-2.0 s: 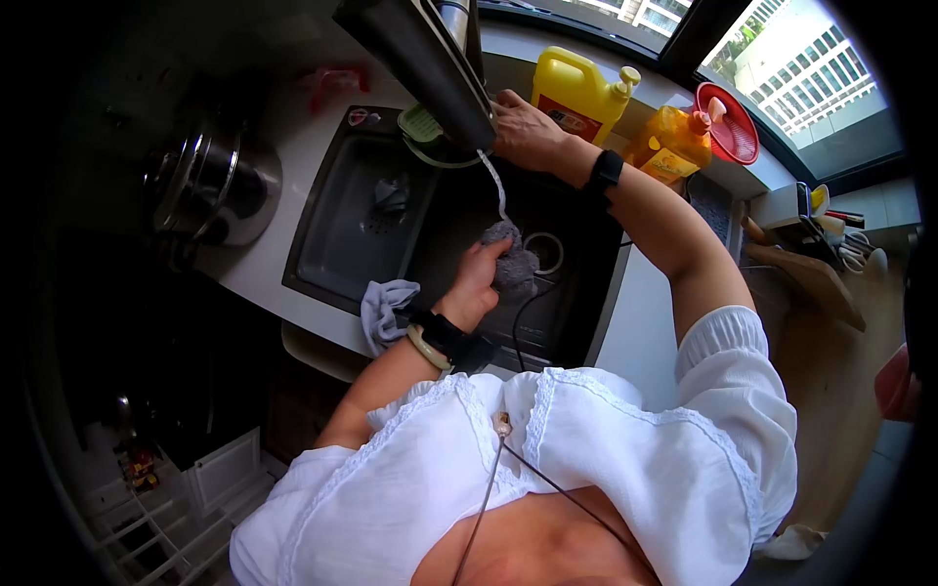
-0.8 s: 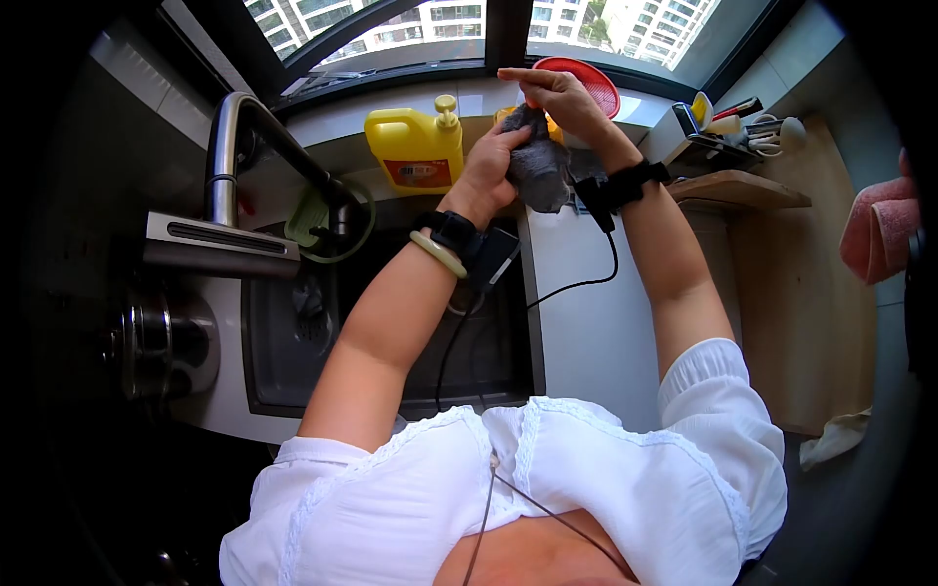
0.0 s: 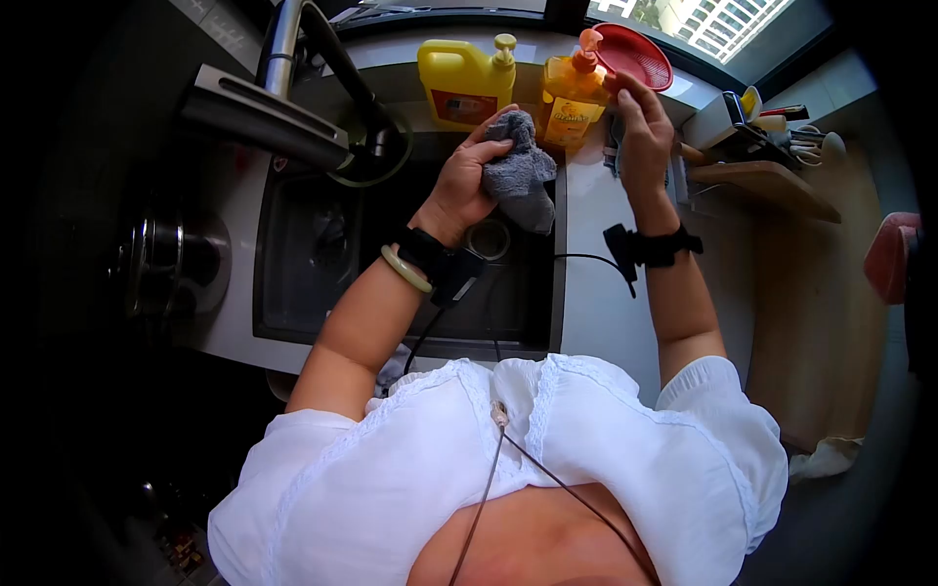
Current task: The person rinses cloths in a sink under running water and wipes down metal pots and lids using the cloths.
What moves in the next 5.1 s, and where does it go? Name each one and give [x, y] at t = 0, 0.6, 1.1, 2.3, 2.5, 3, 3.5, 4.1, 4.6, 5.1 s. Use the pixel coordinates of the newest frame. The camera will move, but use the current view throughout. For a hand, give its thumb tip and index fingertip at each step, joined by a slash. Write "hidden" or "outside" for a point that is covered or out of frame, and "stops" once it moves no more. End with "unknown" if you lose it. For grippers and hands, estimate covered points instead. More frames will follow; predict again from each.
small gray cloth: [520, 171] [482, 213] [454, 244] [485, 224] [481, 219] [474, 212] [505, 227] [306, 456] [271, 530] [232, 479]
left hand: [508, 142]/[520, 112] [483, 239]/[477, 206] [443, 242]/[452, 225] [454, 239]/[478, 221] [447, 238]/[474, 216] [445, 233]/[465, 207] [443, 275]/[435, 258] [269, 451]/[281, 443] [258, 571]/[258, 553] unknown
right hand: [626, 93]/[617, 73] [475, 203]/[463, 205] [464, 244]/[455, 223] [469, 208]/[475, 218] [466, 202]/[474, 214] [459, 201]/[470, 207] [497, 225]/[493, 219] [295, 465]/[275, 423] [259, 529]/[255, 527] [217, 477]/[217, 478]

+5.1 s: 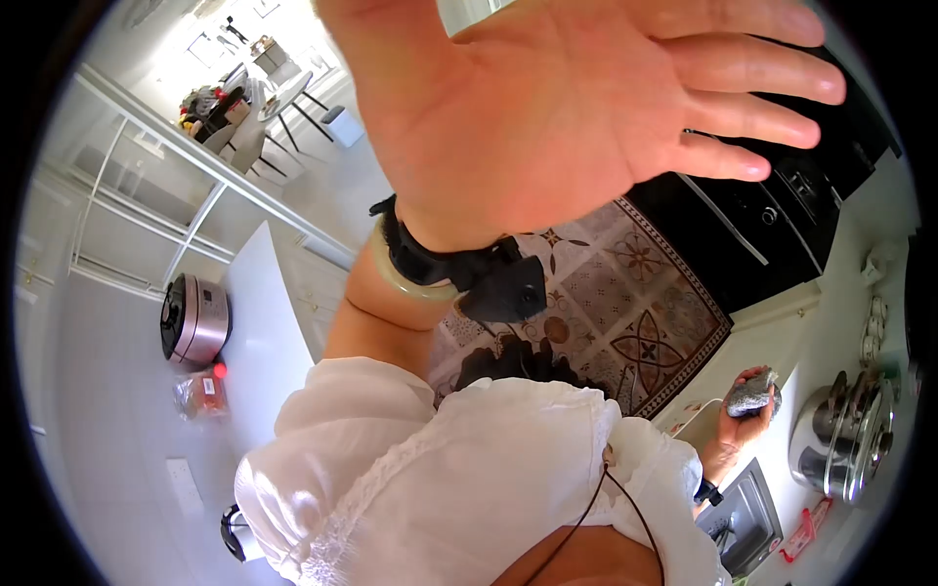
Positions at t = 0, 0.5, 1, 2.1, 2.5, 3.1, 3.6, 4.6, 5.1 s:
small gray cloth: [752, 394] [766, 355] [681, 160] [649, 94] [677, 98] [771, 253] [789, 391] [818, 417] [811, 420]
right hand: [771, 393]/[768, 369] [778, 352]/[778, 326] [701, 159]/[709, 150] [666, 88]/[667, 94] [683, 103]/[677, 100] [788, 271]/[787, 257] [790, 411]/[793, 405] [818, 417]/[816, 430] [813, 418]/[809, 426]

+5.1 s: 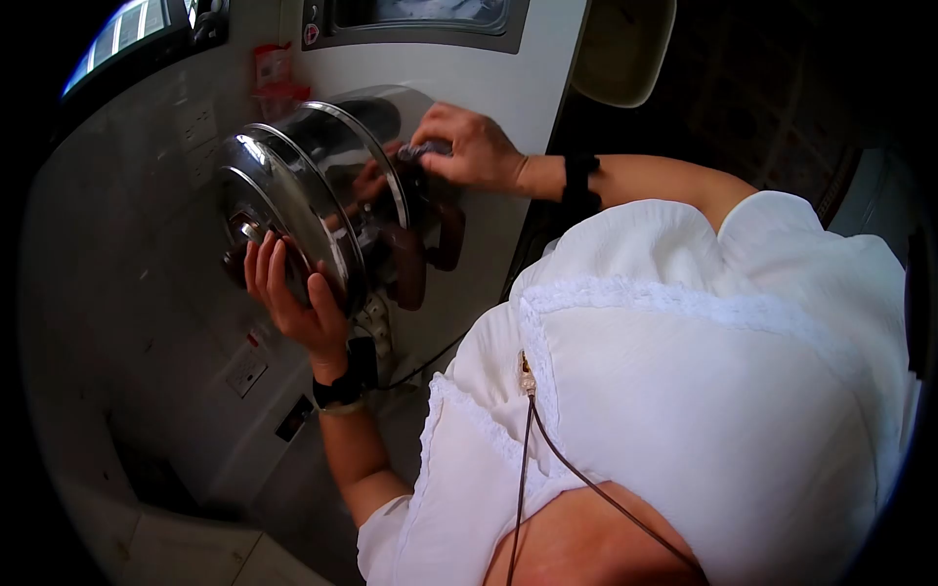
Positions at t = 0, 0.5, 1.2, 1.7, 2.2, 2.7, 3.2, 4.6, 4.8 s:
small gray cloth: [427, 152] [444, 129] [429, 144] [437, 105] [456, 139] [460, 123] [436, 96] [441, 112] [425, 105]
stainless steel steamer pot with lid: [331, 201] [331, 197] [326, 198] [329, 191] [332, 187] [335, 186] [337, 186] [335, 177] [339, 172]
left hand: [311, 269]/[283, 239] [309, 265]/[283, 236] [306, 263]/[275, 236] [288, 224]/[259, 207] [279, 212]/[252, 197] [281, 205]/[252, 194] [273, 196]/[248, 191] [287, 181]/[242, 148] [290, 180]/[243, 143]
right hand: [427, 156]/[422, 143] [439, 133]/[440, 123] [413, 132]/[417, 120] [434, 109]/[437, 100] [453, 137]/[451, 133] [455, 119]/[458, 118] [434, 98]/[431, 93] [430, 111]/[424, 108] [424, 100]/[422, 96]

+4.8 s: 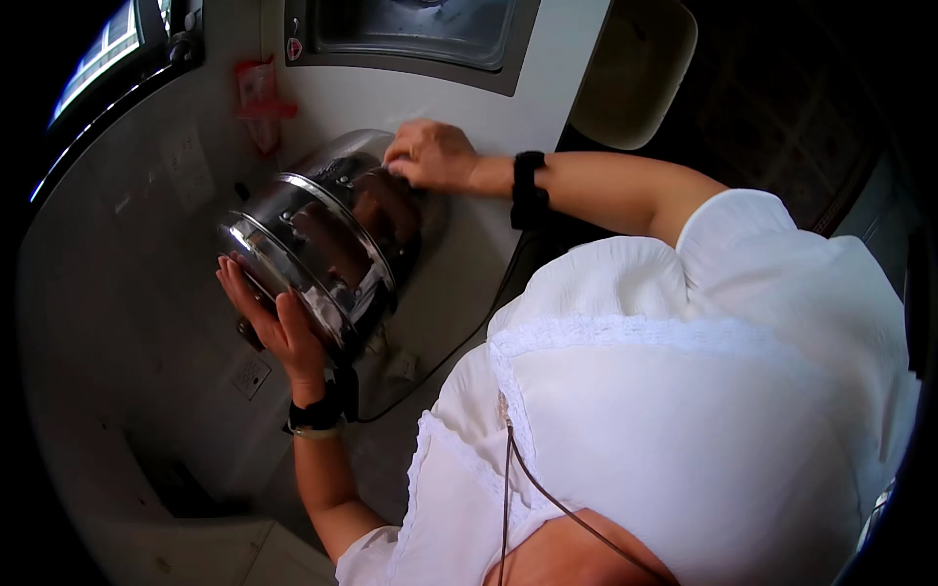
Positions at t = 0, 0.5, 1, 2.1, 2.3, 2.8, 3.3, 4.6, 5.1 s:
small gray cloth: [396, 171] [403, 169] [407, 168] [416, 163] [421, 166] [410, 158] [418, 163] [443, 214] [437, 195]
stainless steel steamer pot with lid: [322, 243] [321, 227] [323, 226] hidden hidden [320, 232] [322, 231] [329, 262] [313, 252]
right hand: [394, 167]/[393, 160] [398, 153]/[397, 150] [401, 157]/[399, 156] [414, 154]/[415, 154] [419, 155]/[421, 154] [409, 143]/[410, 144] [417, 151]/[417, 150] [371, 204]/[368, 183] [365, 205]/[365, 187]

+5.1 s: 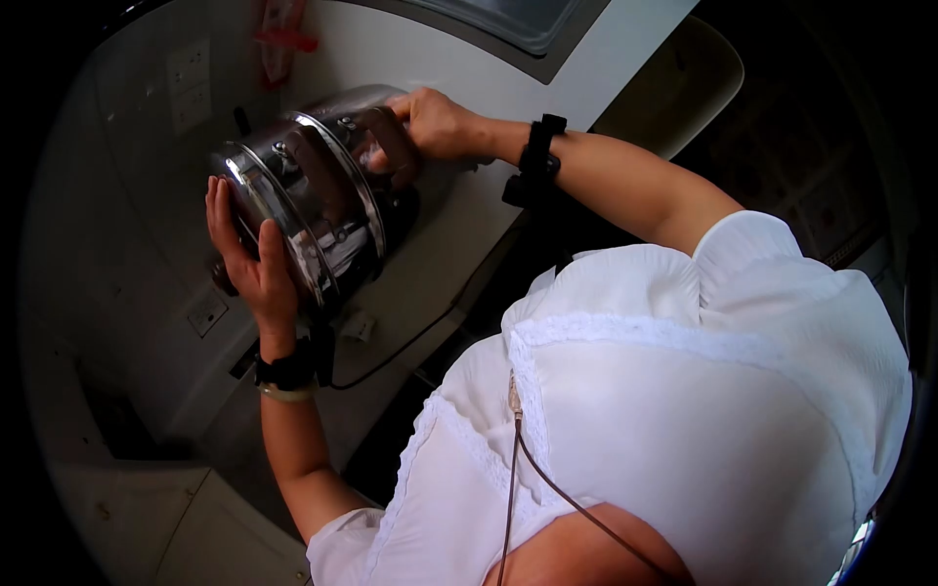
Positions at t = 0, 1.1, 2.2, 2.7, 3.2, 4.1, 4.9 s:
small gray cloth: [447, 166] [407, 198] [448, 186] [424, 190] [424, 141] [377, 184] [396, 121]
stainless steel steamer pot with lid: [314, 201] [260, 251] [281, 321] [278, 301] [276, 302] [267, 294] [275, 271]
left hand: [268, 219]/[225, 180] [252, 224]/[205, 194] [264, 317]/[219, 290] [314, 300]/[250, 284] [287, 278]/[232, 273] [294, 303]/[248, 273] [297, 296]/[250, 262]
right hand: [373, 160]/[374, 140] [381, 164]/[381, 151] [434, 162]/[439, 155] [405, 170]/[408, 153] [383, 100]/[376, 102] [356, 161]/[351, 148] [385, 111]/[383, 101]

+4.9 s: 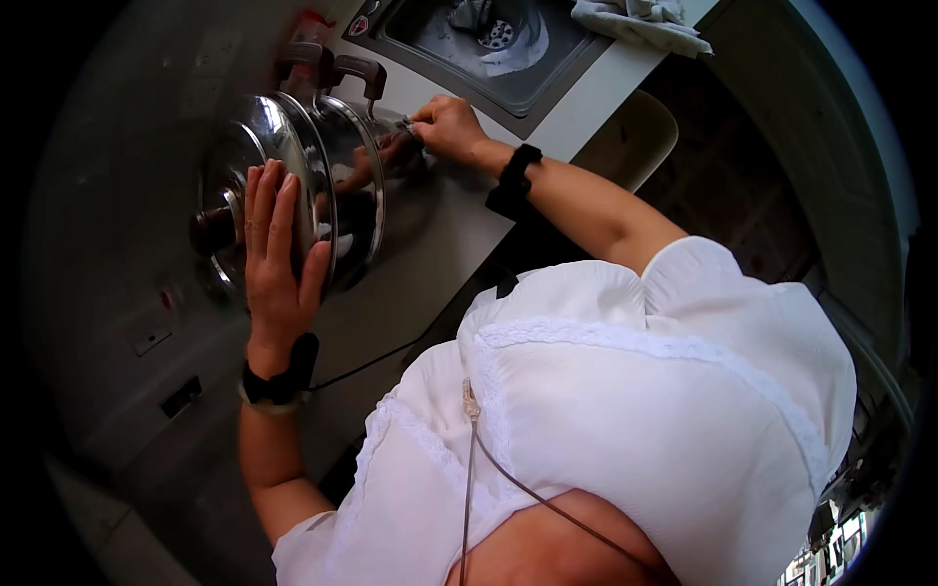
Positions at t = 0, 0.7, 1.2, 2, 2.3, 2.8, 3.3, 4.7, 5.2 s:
small gray cloth: [415, 138] [402, 131] [389, 152] [427, 156] [382, 145] [396, 143] [407, 140] [386, 137] [388, 157]
stainless steel steamer pot with lid: [311, 195] [310, 182] [317, 180] [315, 183] [313, 181] [311, 180] [309, 177] [311, 161] [313, 167]
left hand: [319, 234]/[293, 173] [319, 230]/[304, 169] [314, 231]/[303, 169] [316, 226]/[300, 170] [315, 224]/[300, 167] [317, 225]/[300, 169] [310, 230]/[297, 172] [307, 225]/[299, 172] [313, 215]/[302, 156]
right hand: [410, 125]/[407, 119] [403, 122]/[401, 115] [388, 151]/[387, 139] [381, 119]/[375, 118] [356, 117]/[348, 113] [353, 104]/[345, 100] [383, 122]/[373, 125] [392, 139]/[377, 133] [385, 157]/[380, 150]

